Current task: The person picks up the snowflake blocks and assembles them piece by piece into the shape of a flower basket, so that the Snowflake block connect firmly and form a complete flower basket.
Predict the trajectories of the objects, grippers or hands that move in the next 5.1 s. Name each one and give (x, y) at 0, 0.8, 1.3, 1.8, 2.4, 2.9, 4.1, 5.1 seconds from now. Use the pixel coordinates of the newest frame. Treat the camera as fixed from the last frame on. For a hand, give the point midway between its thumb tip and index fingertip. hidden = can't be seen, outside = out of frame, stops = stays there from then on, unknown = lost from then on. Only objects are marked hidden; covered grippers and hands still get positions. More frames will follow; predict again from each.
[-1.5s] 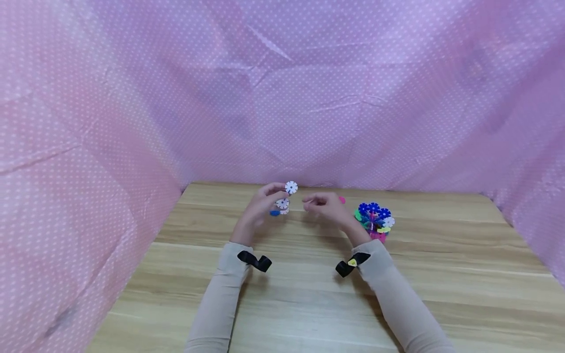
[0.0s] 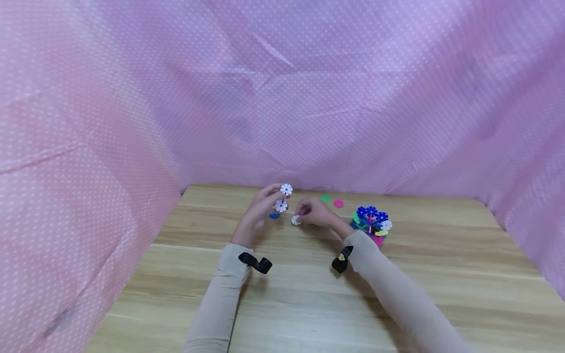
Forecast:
white and blue snowflake block chain: (284, 198) (292, 201) (292, 207) (291, 206) (294, 207) (295, 207) (274, 202) (274, 202)
white snowflake block: (296, 220) (305, 193) (306, 195) (305, 194) (304, 196) (304, 195) (283, 187) (283, 188)
left hand: (284, 192) (293, 194) (294, 199) (294, 197) (296, 199) (299, 198) (279, 188) (278, 187)
right hand: (295, 219) (307, 192) (307, 195) (306, 194) (306, 194) (307, 194) (280, 215) (283, 224)

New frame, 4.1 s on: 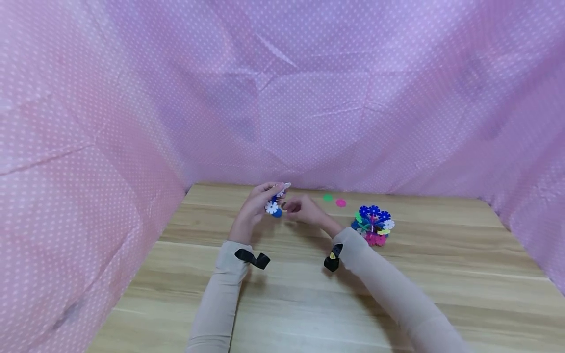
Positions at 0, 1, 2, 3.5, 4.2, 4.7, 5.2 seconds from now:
white and blue snowflake block chain: (276, 201) (277, 201) (287, 207) (291, 208) (294, 209) (297, 214) (283, 207)
white snowflake block: (286, 186) (285, 188) (300, 194) (303, 196) (306, 198) (305, 200) hidden
light blue snowflake block: (277, 213) (286, 218) (312, 191) (311, 192) (311, 193) (308, 194) (290, 185)
left hand: (282, 187) (281, 186) (296, 194) (300, 195) (304, 197) (305, 197) (286, 191)
right hand: (283, 214) (286, 223) (312, 190) (311, 189) (311, 188) (308, 190) (298, 196)

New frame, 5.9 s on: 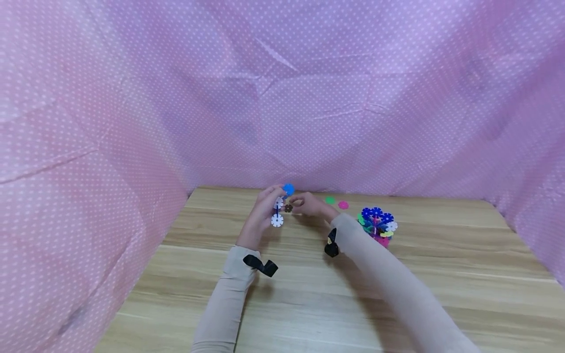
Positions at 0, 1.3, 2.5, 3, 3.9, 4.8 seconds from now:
white and blue snowflake block chain: (278, 211) (285, 214) (289, 213) (289, 213) (291, 214) (289, 218)
light blue snowflake block: (289, 189) (297, 195) stops
brown snowflake block: (288, 209) (305, 215) (312, 193) stops
left hand: (285, 192) (293, 194) (297, 193) (297, 193) (298, 193) (300, 197)
right hand: (288, 208) (303, 214) (314, 194) (312, 194) (314, 193) (308, 197)

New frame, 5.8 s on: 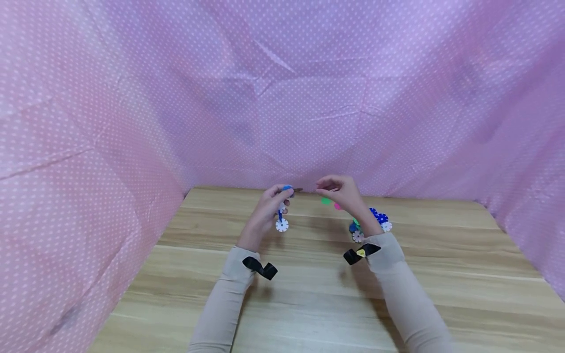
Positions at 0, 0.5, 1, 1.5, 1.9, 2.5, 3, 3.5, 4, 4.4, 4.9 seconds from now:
white and blue snowflake block chain: (282, 213) (279, 212) (279, 213) (280, 213) (281, 214) (281, 222) (284, 225) (284, 221) (283, 216) (285, 214) (288, 215)
light blue snowflake block: (288, 188) (285, 189) (285, 190) (287, 190) (287, 192) (288, 198) (290, 201) (290, 198) (289, 194) stops
brown snowflake block: (298, 190) (296, 190) (296, 192) (296, 193) (297, 194) (298, 201) (300, 203) (299, 200) (299, 197) (303, 195) (303, 195)
pink snowflake block: (338, 206) (338, 206) (338, 206) (337, 206) (333, 208) (329, 225) (328, 235) (318, 235) (311, 214) (315, 192) (313, 191)
left hand: (291, 192) (288, 192) (290, 194) (291, 193) (291, 194) (293, 201) (294, 205) (294, 201) (293, 197) (297, 196) (298, 193)
right hand: (315, 189) (337, 195) (337, 209) (340, 211) (335, 212) (330, 227) (331, 239) (319, 237) (309, 214) (315, 190) (313, 189)

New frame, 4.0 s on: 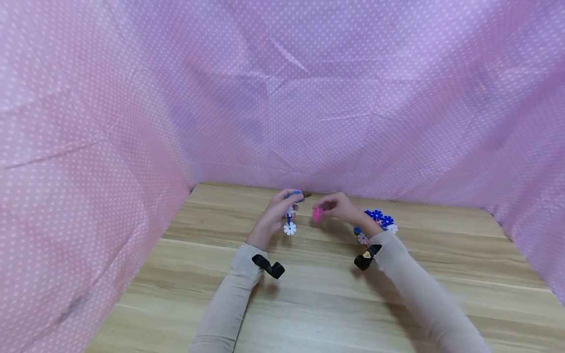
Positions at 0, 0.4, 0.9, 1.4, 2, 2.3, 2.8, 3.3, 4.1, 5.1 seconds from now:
pink snowflake block: (318, 214) (323, 192) (322, 191) (322, 193) (319, 195) (309, 189) stops
green snowflake block: (332, 201) (332, 201) (332, 201) (332, 201) (332, 201) (332, 201) (332, 201) (333, 202) (330, 208) (321, 190)
multicolored snowflake block basket: (375, 227) (375, 227) (375, 227) (375, 227) (375, 227) (375, 227) (390, 225) stops
right hand: (316, 213) (323, 190) (321, 189) (321, 192) (318, 194) (320, 194) (330, 200) (330, 202) (330, 209) (324, 191)

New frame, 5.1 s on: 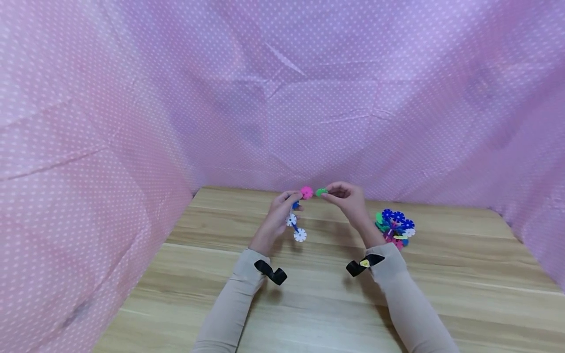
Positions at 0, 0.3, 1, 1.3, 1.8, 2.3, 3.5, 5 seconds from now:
white and blue snowflake block chain: (293, 219) (294, 219) (294, 226) (295, 227) (295, 228) (281, 223) (265, 216) (287, 227)
light blue snowflake block: (296, 205) (297, 205) (295, 213) (296, 215) (295, 216) (281, 210) (263, 202) (288, 215)
pink snowflake block: (306, 192) (309, 193) (306, 199) (308, 200) (306, 200) (291, 191) (270, 183) (295, 195)
green snowflake block: (321, 192) (320, 194) (315, 200) (316, 200) (315, 200) (301, 194) (281, 184) (307, 198)
light blue snowflake block: hidden hidden hidden hidden hidden hidden (287, 198) (319, 196)
left hand: (301, 195) (304, 194) (302, 201) (304, 201) (305, 201) (294, 194) (276, 185) (302, 197)
right hand: (323, 194) (321, 195) (317, 200) (317, 201) (315, 202) (305, 197) (282, 203) (319, 193)

